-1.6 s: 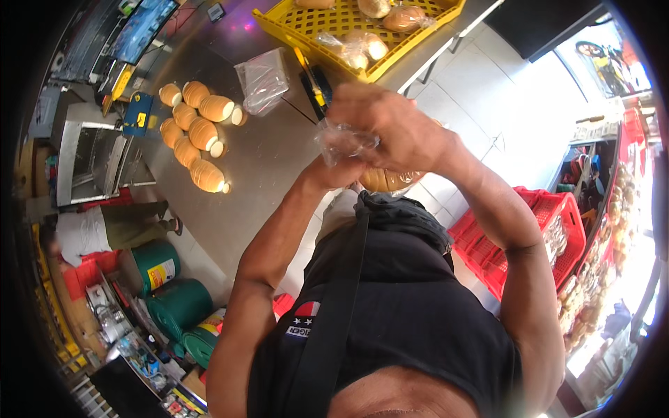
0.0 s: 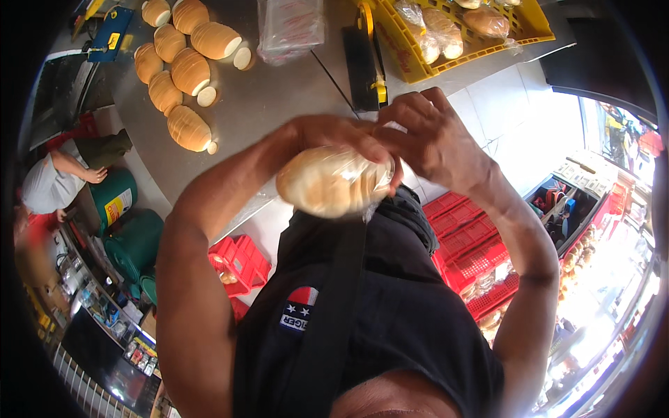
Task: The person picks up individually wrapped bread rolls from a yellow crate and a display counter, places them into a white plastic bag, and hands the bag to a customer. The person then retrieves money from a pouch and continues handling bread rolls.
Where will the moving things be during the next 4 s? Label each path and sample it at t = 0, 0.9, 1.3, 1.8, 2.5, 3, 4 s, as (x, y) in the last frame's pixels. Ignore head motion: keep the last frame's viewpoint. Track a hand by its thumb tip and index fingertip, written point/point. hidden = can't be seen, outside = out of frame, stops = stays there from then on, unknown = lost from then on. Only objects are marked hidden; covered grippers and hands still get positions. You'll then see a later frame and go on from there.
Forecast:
bread roll in clear bag: (334, 182) (271, 105) (510, 13) hidden hidden hidden hidden
left hand: (386, 156)/(404, 164) (299, 81)/(288, 61) (517, 3)/outside (531, 155)/(537, 149) (578, 193)/(577, 195) (597, 268)/(599, 275) (588, 324)/(593, 326)
right hand: (397, 151)/(382, 134) (420, 134)/(420, 128) (468, 199)/(469, 190) (544, 228)/(544, 228) (527, 230)/(523, 232) (544, 239)/(537, 242) (538, 242)/(529, 242)

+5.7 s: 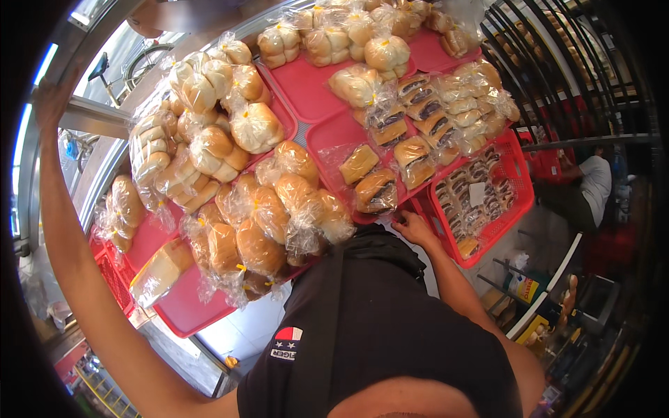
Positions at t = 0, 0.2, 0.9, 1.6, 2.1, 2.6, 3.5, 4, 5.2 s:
white plastic bag: hidden hidden hidden outside (510, 121) (461, 220) (482, 234) (479, 243) (476, 226)
right hand: (393, 227)/(398, 219) (396, 222)/(401, 214) (405, 244)/(408, 238) (457, 213)/(452, 206) (513, 120)/(502, 108) (487, 226)/(471, 212) (482, 250)/(482, 245) (519, 233)/(515, 231) (487, 249)/(483, 236)

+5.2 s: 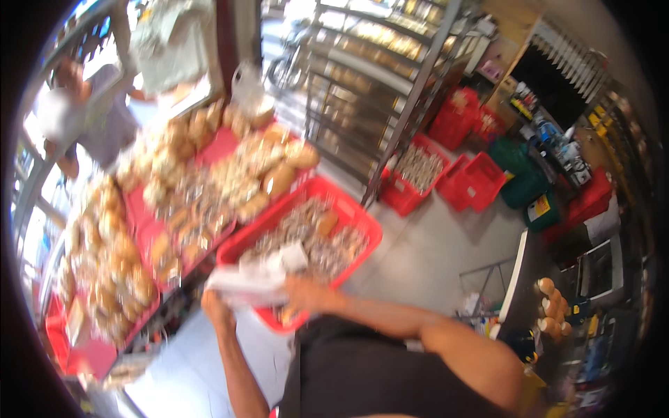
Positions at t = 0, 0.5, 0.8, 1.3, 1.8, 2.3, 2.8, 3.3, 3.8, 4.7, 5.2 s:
white plastic bag: (249, 284) (294, 309) (289, 288) (291, 271) (302, 279) (302, 276) (298, 275) (293, 278) (294, 276) (287, 283) (289, 276)
wrapped dark-filled pastries: hidden (339, 238) (340, 239) (334, 234) (306, 279) (295, 281) (295, 261) (290, 264) (282, 266) hidden hidden
wrapped dark-filled pastries: hidden (351, 247) (351, 247) (351, 247) (351, 247) (351, 247) (348, 252) (321, 260) (294, 269) hidden hidden
wrapped dark-filled pastries: hidden (323, 222) (323, 222) (323, 222) (323, 222) (323, 222) (323, 222) (323, 222) (320, 220) (311, 287) (283, 297)
left hand: (213, 284)/(220, 278) (260, 330)/(265, 314) (258, 306)/(258, 286) (275, 294)/(261, 272) (301, 310)/(285, 284) (301, 302)/(282, 275) (289, 299)/(274, 272) (291, 298)/(276, 268) (288, 302)/(273, 272) (284, 294)/(272, 263) (263, 298)/(260, 279)
right hand: (286, 309)/(278, 296) (330, 292)/(327, 287) (345, 244)/(329, 234) (334, 236)/(328, 226) (298, 272)/(296, 269) (301, 284)/(292, 269) (353, 255)/(335, 248) (323, 259)/(310, 255) (311, 247)/(297, 238) (303, 275)/(292, 274) (290, 293)/(273, 289)

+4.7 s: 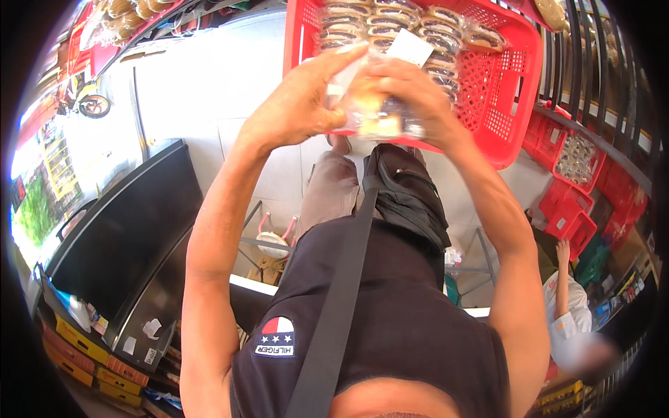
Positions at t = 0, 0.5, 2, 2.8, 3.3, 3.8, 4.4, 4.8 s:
white plastic bag: (355, 94) (371, 83) (384, 76) (372, 73) (381, 84) (375, 92) (368, 94) (378, 102)
wrapped dark-filled pastries: (385, 113) (345, 83) (406, 86) hidden hidden hidden hidden hidden
wrapped dark-filled pastries: (484, 39) (484, 39) (491, 42) (358, 74) (337, 80) hidden hidden hidden
left hand: (334, 103)/(366, 47) (303, 78)/(329, 48) (320, 56)/(318, 10) (325, 85)/(340, 37) (293, 64)/(308, 33) (304, 75)/(319, 42) (290, 72)/(306, 37) (292, 82)/(319, 38)
right hand: (391, 100)/(380, 85) (353, 92)/(340, 67) (497, 53)/(503, 37) (327, 94)/(320, 85) (346, 81)/(354, 61) (368, 109)/(382, 70) (372, 110)/(384, 68) (419, 116)/(419, 79)

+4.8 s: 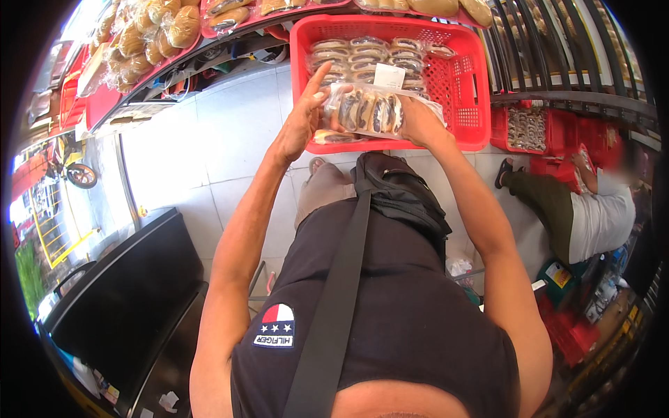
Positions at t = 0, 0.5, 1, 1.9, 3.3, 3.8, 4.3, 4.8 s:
white plastic bag: (376, 113) (368, 110) (378, 118) (377, 114) (383, 100) (384, 115) (398, 115) (401, 96)
wrapped dark-filled pastries: (406, 46) (406, 46) (406, 46) (407, 53) (430, 54) (387, 106) (397, 109) (421, 86)
wrapped dark-filled pastry: (441, 51) (441, 51) (441, 51) (441, 51) (441, 51) (441, 51) (441, 51) (428, 62)
left hand: (323, 92)/(329, 67) (320, 104)/(324, 77) (322, 103)/(328, 74) (335, 125)/(337, 107) (336, 94)/(326, 68) (339, 109)/(335, 75) (349, 114)/(345, 76) (349, 105)/(327, 78)
right hand: (406, 124)/(399, 95) (336, 136)/(335, 127) (376, 136)/(378, 116) (408, 63)/(413, 46) (426, 70)/(427, 50) (382, 115)/(405, 104) (388, 113)/(411, 102) (427, 72)/(431, 56)

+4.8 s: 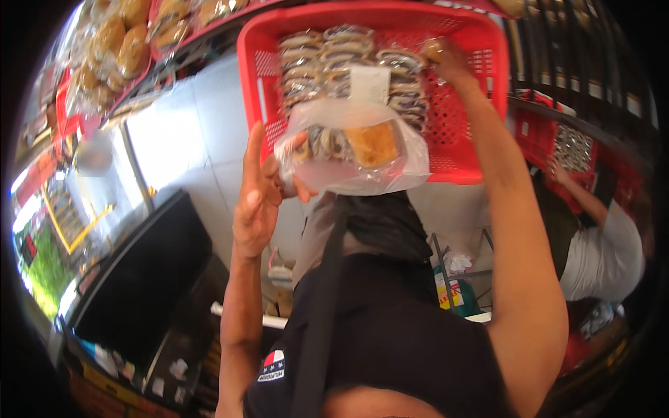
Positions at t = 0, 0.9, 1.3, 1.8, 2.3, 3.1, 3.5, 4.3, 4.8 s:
white plastic bag: (353, 146) (342, 143) (355, 137) (343, 140) (338, 133) (141, 222) (84, 181) outside (118, 9)
wrapped dark-filled pastries: (374, 144) (264, 196) hidden hidden hidden hidden hidden hidden hidden
wrapped dark-filled pastry: (434, 49) (354, 131) hidden hidden hidden hidden hidden hidden hidden
left hand: (260, 195)/(260, 122) (272, 170)/(265, 110) (305, 158)/(306, 103) (285, 146)/(280, 107) (278, 145)/(275, 128) (163, 230)/(182, 244) (71, 164)/(82, 174) outside outside
right hand: (433, 61)/(439, 40) (343, 140)/(348, 110) (335, 134)/(347, 106) unknown

